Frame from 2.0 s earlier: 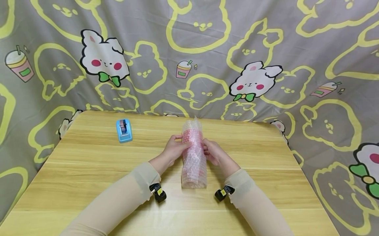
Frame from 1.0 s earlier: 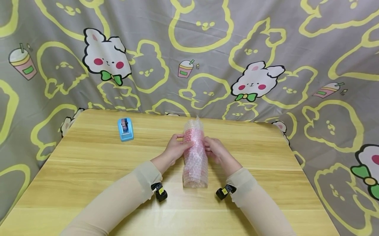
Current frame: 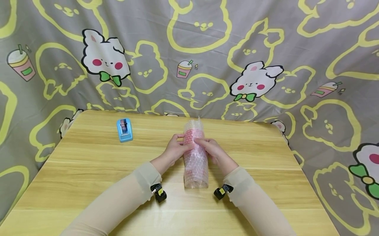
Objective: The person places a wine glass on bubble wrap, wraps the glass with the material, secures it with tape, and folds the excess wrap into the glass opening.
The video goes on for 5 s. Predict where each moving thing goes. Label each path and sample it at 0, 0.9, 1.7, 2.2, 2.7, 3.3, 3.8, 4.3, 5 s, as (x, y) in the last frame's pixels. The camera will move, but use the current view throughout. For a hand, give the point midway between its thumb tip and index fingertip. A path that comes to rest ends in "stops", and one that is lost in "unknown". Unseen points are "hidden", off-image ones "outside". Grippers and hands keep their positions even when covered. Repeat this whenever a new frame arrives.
left hand: (189, 141) (189, 142) (180, 146) (157, 135) (135, 128) (118, 126) (120, 132) stops

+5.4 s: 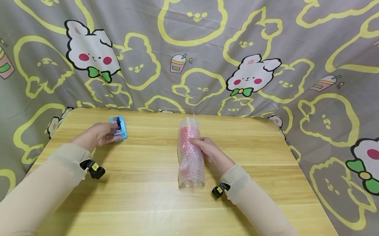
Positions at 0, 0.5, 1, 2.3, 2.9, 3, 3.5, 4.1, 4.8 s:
piece of clear tape: hidden hidden hidden (118, 134) (117, 135) (117, 135) (118, 137) (125, 144) (133, 142)
left hand: (117, 127) (117, 126) (117, 127) (118, 136) (118, 137) (118, 137) (119, 139) (125, 145) (133, 143)

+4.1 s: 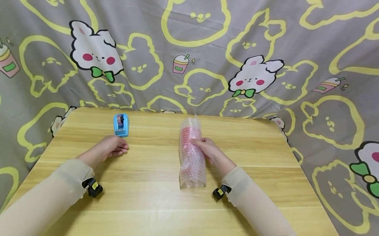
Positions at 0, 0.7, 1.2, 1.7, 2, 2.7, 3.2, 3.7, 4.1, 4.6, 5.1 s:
piece of clear tape: (127, 144) (135, 141) (146, 139) (160, 135) (168, 134) (183, 131) (188, 131) (190, 132) (193, 131) (190, 133) (189, 133)
left hand: (127, 145) (135, 143) (145, 141) (160, 137) (168, 136) (182, 134) (188, 134) (189, 135) (192, 135) (190, 137) (187, 136)

